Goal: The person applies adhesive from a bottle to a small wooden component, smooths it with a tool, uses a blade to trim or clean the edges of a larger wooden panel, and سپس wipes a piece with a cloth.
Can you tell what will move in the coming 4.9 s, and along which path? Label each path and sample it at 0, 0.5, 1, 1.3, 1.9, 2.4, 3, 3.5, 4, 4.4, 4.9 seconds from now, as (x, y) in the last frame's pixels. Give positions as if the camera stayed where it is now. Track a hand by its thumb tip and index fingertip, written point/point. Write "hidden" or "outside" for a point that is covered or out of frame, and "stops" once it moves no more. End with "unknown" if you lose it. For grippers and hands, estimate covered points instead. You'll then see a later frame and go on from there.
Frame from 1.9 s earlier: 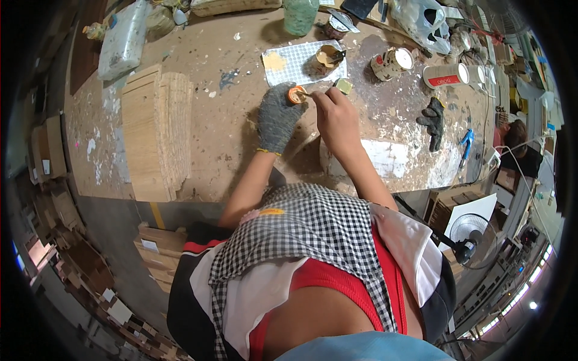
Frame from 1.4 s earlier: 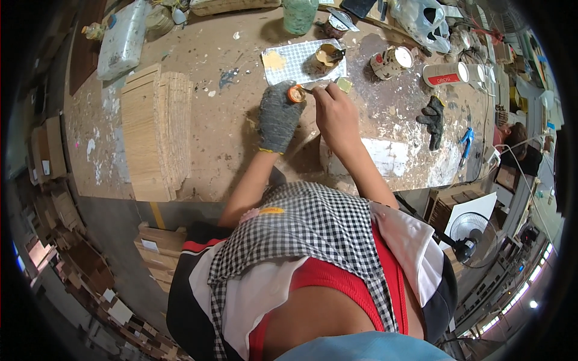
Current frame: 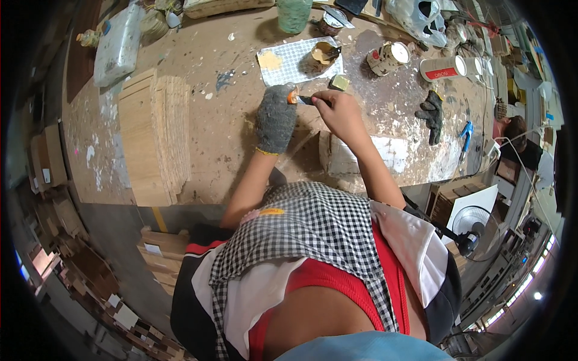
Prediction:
left hand: (295, 99)/(291, 86) (303, 103)/(290, 88) (305, 105)/(293, 90) (305, 106)/(292, 90) (301, 104)/(287, 86) (300, 103)/(292, 88) (298, 105)/(292, 91) (303, 108)/(291, 87) (299, 105)/(286, 87) stops
right hand: (316, 100)/(316, 99) (314, 101)/(312, 96) (322, 106)/(313, 97) (324, 104)/(315, 94) (319, 101)/(316, 102) (319, 106)/(309, 94) (332, 120)/(320, 103) (322, 102)/(315, 102) (327, 102)/(323, 93) (327, 106)/(319, 97) (318, 99)/(318, 95)

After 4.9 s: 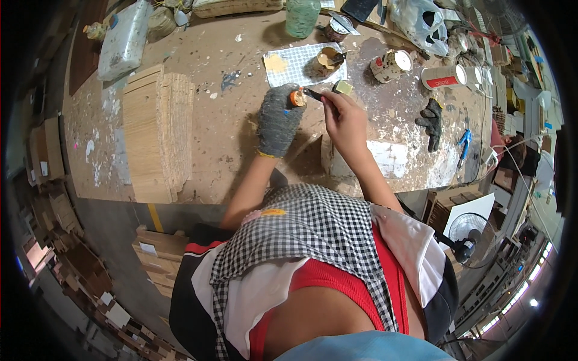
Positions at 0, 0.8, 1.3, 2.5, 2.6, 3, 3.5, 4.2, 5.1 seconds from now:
small orange putty cup: (297, 98) (295, 97) (296, 97) (291, 95) (291, 95) (292, 93) (293, 77) (309, 64) (303, 67)
flat metal scraper blade: (313, 94) (310, 100) (309, 98) (316, 98) (313, 98) (347, 72) (352, 56) hidden (364, 62)
putty-coated dark spatula: (338, 59) (338, 59) (338, 59) (338, 59) (338, 59) (338, 59) (338, 59) (349, 59) (334, 63)
left hand: (303, 104)/(294, 87) (304, 106)/(290, 92) (306, 108)/(292, 92) (301, 106)/(288, 89) (302, 105)/(289, 88) (303, 103)/(290, 86) (303, 88)/(291, 70) (314, 74)/(306, 58) (314, 77)/(301, 62)
right hand: (324, 103)/(323, 98) (321, 112)/(314, 101) (319, 109)/(317, 101) (326, 104)/(323, 99) (322, 102)/(316, 102) (353, 77)/(348, 80) (346, 58)/(354, 59) (371, 63)/(375, 70) (355, 64)/(361, 65)

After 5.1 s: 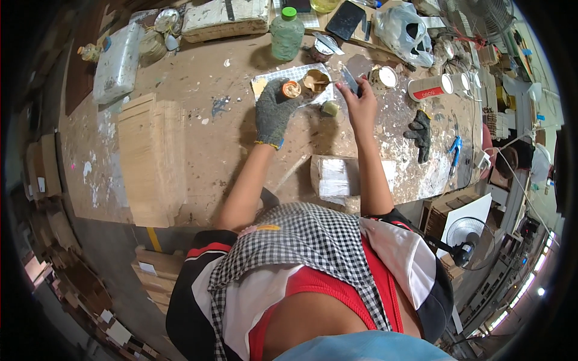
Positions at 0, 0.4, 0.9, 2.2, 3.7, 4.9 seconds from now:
small orange putty cup: (291, 89) (290, 96) (286, 109) (281, 116) (281, 121) (289, 120)
flat metal scraper blade: (350, 80) (302, 93) (298, 111) (294, 121) (297, 129) (298, 123)
left hand: (301, 99)/(289, 84) (295, 105)/(284, 90) (297, 119)/(285, 102) (288, 124)/(277, 110) (284, 128)/(277, 114) (297, 132)/(288, 115)
right hand: (341, 84)/(347, 84) (319, 103)/(312, 94) (309, 118)/(310, 117) (308, 129)/(304, 125) (305, 128)/(305, 127) (316, 128)/(310, 120)

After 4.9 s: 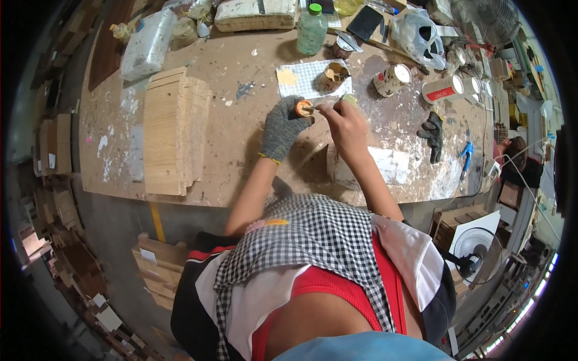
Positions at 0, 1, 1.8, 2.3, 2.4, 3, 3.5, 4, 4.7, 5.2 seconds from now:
small orange putty cup: (303, 108) (300, 102) (308, 101) (292, 106) (291, 105) (296, 104) (324, 110) (353, 110) (364, 105) hidden
flat metal scraper blade: (312, 108) (310, 104) (323, 112) (365, 52) (358, 44) (358, 77) (357, 104) (392, 100) (393, 98) hidden
green and blue sanding block: (349, 100) (349, 100) (349, 100) (349, 100) (349, 100) (349, 100) (345, 103) (376, 97) (376, 98) (280, 56)
left hand: (310, 120)/(303, 104) (306, 110)/(298, 99) (315, 115)/(305, 97) (296, 117)/(285, 102) (296, 117)/(284, 103) (301, 118)/(291, 102) (322, 122)/(321, 106) (350, 118)/(351, 106) (346, 120)/(351, 103) (241, 153)/(240, 145)
right hand: (329, 115)/(324, 107) (320, 116)/(317, 107) (331, 115)/(326, 115) (353, 55)/(364, 56) (343, 47)/(363, 41) (334, 50)/(352, 46) (351, 111)/(358, 100) (381, 98)/(379, 108) (378, 102)/(373, 103) (288, 67)/(292, 62)

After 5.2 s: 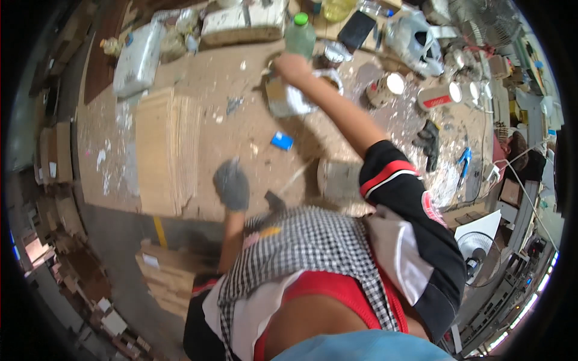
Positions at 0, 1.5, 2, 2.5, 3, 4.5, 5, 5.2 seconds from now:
flat metal scraper blade: hidden hidden hidden (348, 134) (278, 127) (226, 90) (221, 88) (211, 93)
green and blue sanding block: (270, 68) (257, 79) stops
small dark cup topped with a blade: (334, 55) (362, 109) (360, 111) (352, 119) stops
light wooden panel: (155, 151) (155, 151) (155, 151) (155, 151) (160, 150) (150, 160) (152, 167) (141, 173)
left hand: (238, 168)/(236, 160) (236, 184)/(228, 175) (239, 184)/(230, 174) (168, 178)/(140, 176) (187, 176)/(156, 161) (179, 122)/(153, 103) (169, 132)/(148, 115) (175, 137)/(154, 114)
right hand: (279, 79)/(283, 72) (356, 117)/(373, 101) (352, 120)/(372, 96) (345, 144)/(341, 139) (281, 133)/(279, 135) (230, 91)/(233, 80) (228, 85)/(229, 84) (216, 89)/(217, 91)

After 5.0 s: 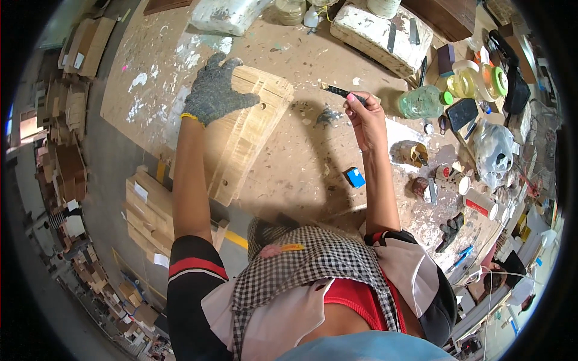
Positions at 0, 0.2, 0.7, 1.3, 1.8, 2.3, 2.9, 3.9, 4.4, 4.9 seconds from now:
flat metal scraper blade: (341, 92) (323, 86) (306, 80) (296, 88) (296, 87) (295, 88) (299, 85) stops
light wooden panel: (212, 126) (197, 130) (190, 137) stops
left hand: (253, 99)/(233, 63) (259, 110)/(243, 69) (269, 111)/(255, 81) stops
right hand: (351, 96)/(351, 94) (332, 86)/(331, 88) (320, 81)/(317, 83) (307, 88)/(303, 87) (307, 91)/(305, 85) (303, 93)/(301, 88) (308, 88)/(306, 85) (310, 89)/(308, 85) (306, 91)/(304, 89) (308, 88)/(307, 85)

